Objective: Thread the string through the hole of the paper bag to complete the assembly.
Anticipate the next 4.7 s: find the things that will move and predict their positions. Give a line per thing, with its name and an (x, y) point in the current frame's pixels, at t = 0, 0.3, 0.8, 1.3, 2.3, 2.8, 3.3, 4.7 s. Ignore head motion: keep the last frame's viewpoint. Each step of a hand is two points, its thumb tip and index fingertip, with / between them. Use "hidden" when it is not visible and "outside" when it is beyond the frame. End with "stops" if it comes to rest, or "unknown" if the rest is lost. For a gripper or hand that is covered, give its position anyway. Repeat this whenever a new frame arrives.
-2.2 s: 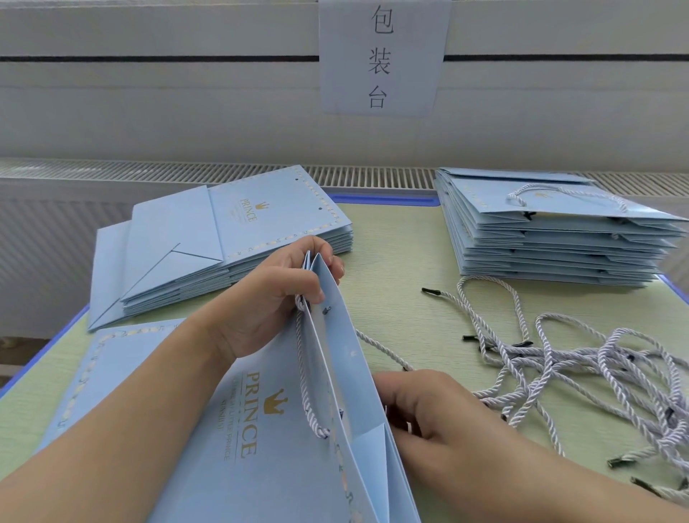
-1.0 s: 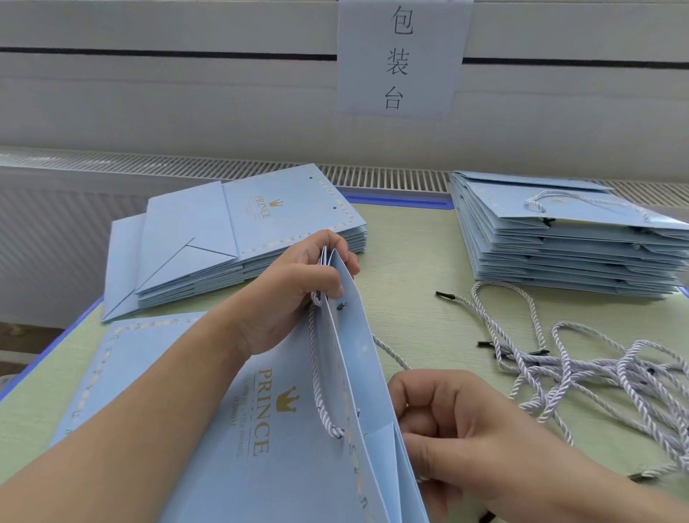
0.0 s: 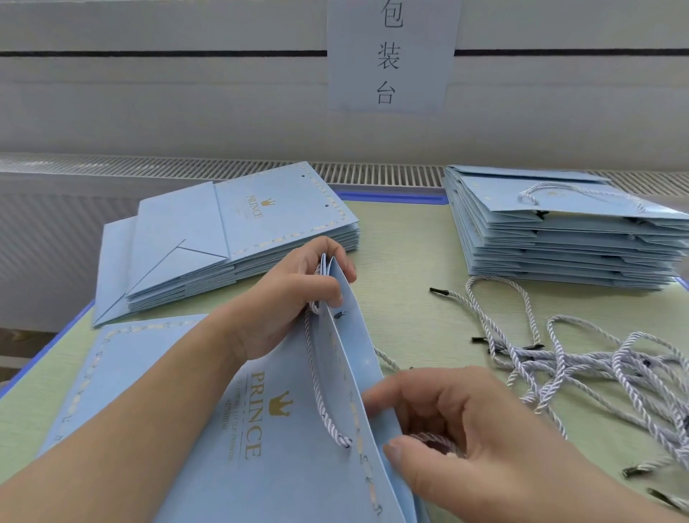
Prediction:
light blue paper bag: (269, 421) (271, 422) (259, 422) (263, 422) (264, 424) (258, 424) (256, 417) (606, 79)
white twisted cord with black tips: (433, 440) (423, 432) (394, 418) (416, 394) (452, 354) (462, 330) (472, 361) hidden
left hand: (341, 309)/(354, 279) (346, 312)/(358, 284) (341, 304)/(350, 276) (338, 302)/(349, 278) (347, 309)/(357, 286) (378, 263)/(359, 280) (379, 266)/(383, 255) (424, 122)/(457, 126)
right hand: (383, 453)/(332, 428) (360, 450)/(353, 475) (362, 430)/(356, 428) (362, 388)/(360, 411) (424, 356)/(468, 390) (441, 325)/(439, 318) (383, 290)/(382, 280) outside

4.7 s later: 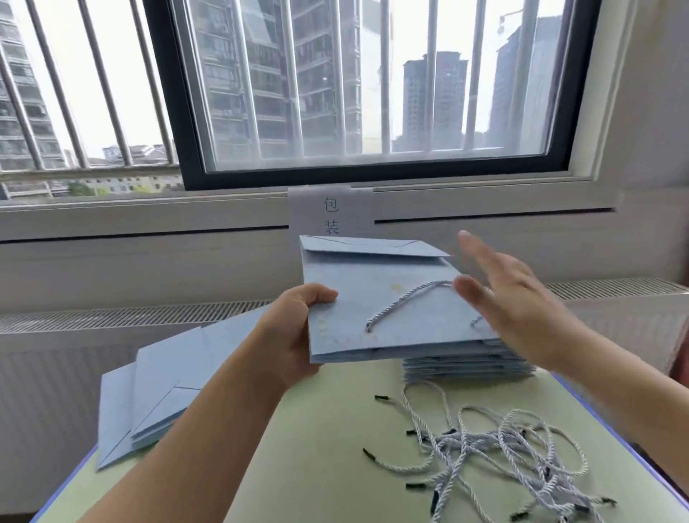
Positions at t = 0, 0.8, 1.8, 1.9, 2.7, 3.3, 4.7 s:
light blue paper bag: (390, 300) (462, 285) (460, 306) (458, 308) (450, 310) stops
light blue paper bag: (205, 361) (205, 361) (205, 361) (205, 361) (205, 361) (205, 361) outside
left hand: (339, 300)/(356, 300) (412, 289)/(411, 281) (430, 293)/(406, 289) (419, 310)/(401, 302) (376, 306)/(361, 292) (264, 366)/(270, 343) (339, 351)/(315, 336)
right hand: (457, 286)/(447, 226) (515, 292)/(503, 281) (476, 295)/(496, 297) (473, 302)/(494, 298) (446, 278)/(463, 278) (348, 355)/(355, 358) (359, 447)/(339, 420)

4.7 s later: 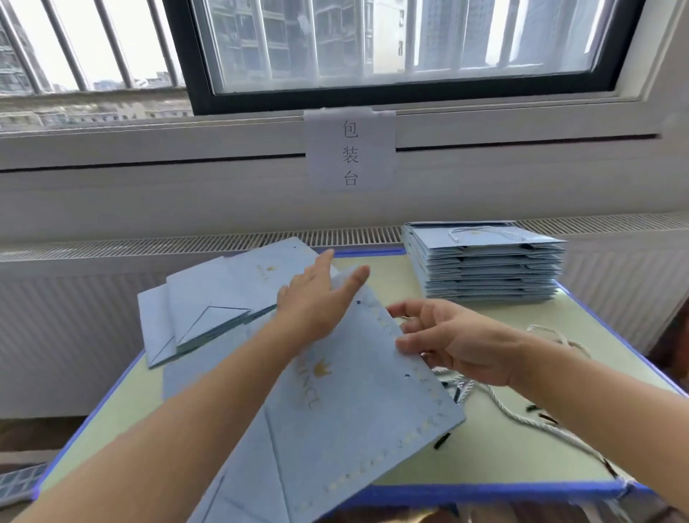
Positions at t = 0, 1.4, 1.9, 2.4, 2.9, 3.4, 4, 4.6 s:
light blue paper bag: (312, 415) (268, 424) (268, 421) stops
white twisted cord with black tips: hidden (478, 362) (441, 303) (434, 327) (432, 329) (433, 329) (426, 325) (380, 349)
left hand: (368, 267)/(341, 256) (364, 320)/(369, 312) (354, 323)/(363, 311) (347, 322)/(363, 308) (344, 324)/(361, 308) stops
right hand: (390, 348)/(369, 327) (454, 385)/(444, 385) (379, 319)/(382, 327) (368, 344)/(361, 356) (363, 336)/(367, 340) (366, 347)/(348, 351) (356, 340)/(366, 337) (355, 348)/(347, 353)

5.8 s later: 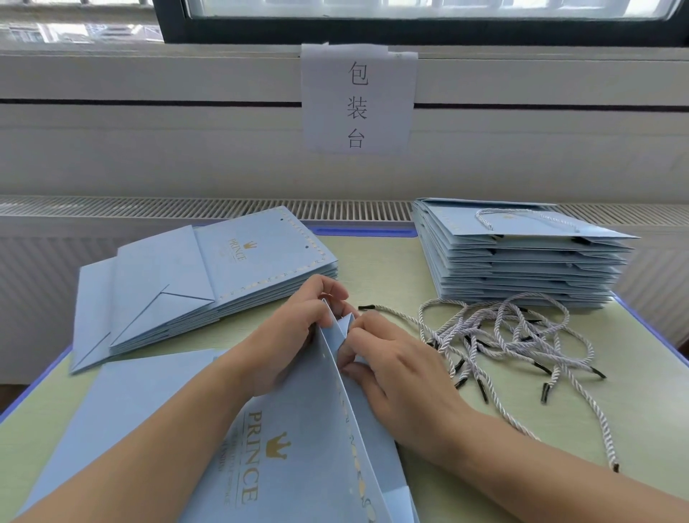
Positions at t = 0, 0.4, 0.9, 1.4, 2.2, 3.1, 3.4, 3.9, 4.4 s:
white twisted cord with black tips: hidden (379, 337) (416, 349) (485, 267) (407, 338) (424, 372) (379, 369) (421, 383) (374, 368)
left hand: (329, 328)/(354, 303) (332, 330)/(355, 304) (328, 327)/(350, 303) (327, 329)/(349, 305) (317, 327)/(341, 296) (313, 328)/(337, 294) (314, 327)/(339, 294) (325, 336)/(346, 303) (312, 331)/(335, 295)
right hand: (345, 361)/(341, 365) (352, 335)/(356, 347) (390, 357)/(403, 361) (567, 213)/(546, 206) (408, 402)/(396, 424) (360, 460)/(345, 479) (378, 470)/(370, 427) (365, 460)/(330, 471) (362, 463)/(359, 422)

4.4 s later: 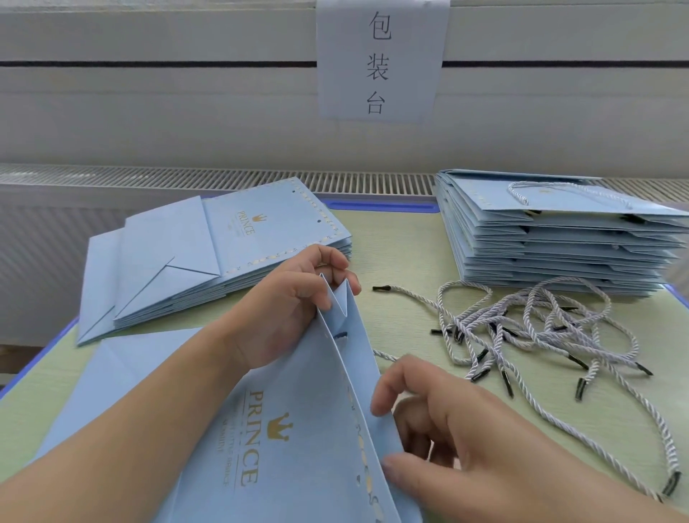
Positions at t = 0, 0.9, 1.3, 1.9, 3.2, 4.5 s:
white twisted cord with black tips: (388, 357) (393, 369) (419, 374) (418, 374) (418, 473) (413, 372)
left hand: (321, 312)/(348, 273) (318, 307)/(343, 270) (319, 312)/(346, 272) (324, 313)/(351, 274) (330, 325)/(357, 290) (310, 317)/(335, 270)
right hand: (371, 462)/(369, 417) (388, 441)/(355, 423) (369, 453)/(370, 471) (373, 461)/(371, 481) (383, 503)/(379, 506) (384, 470)/(392, 487)

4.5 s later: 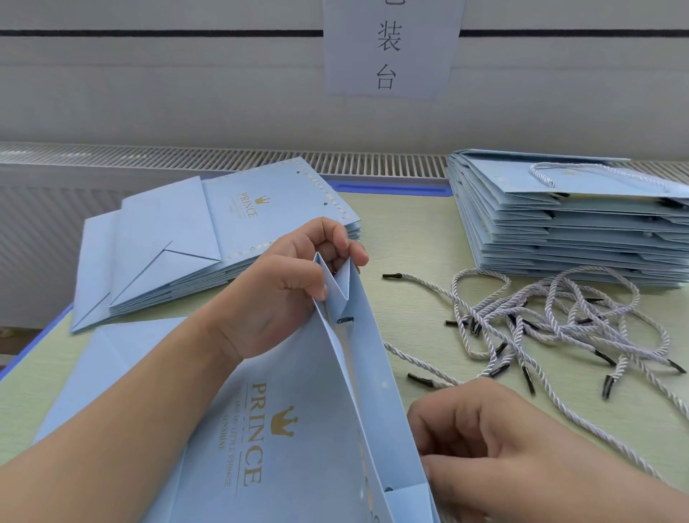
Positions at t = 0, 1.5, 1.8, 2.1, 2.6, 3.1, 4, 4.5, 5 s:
white twisted cord with black tips: (431, 369) hidden (415, 387) (430, 386) (475, 441) (496, 353) hidden hidden (441, 377)
left hand: (317, 308)/(345, 257) (326, 308)/(360, 275) (331, 308)/(357, 272) (333, 309)/(357, 272) (332, 311)/(353, 274) (334, 315)/(357, 279) (328, 309)/(349, 270) stops

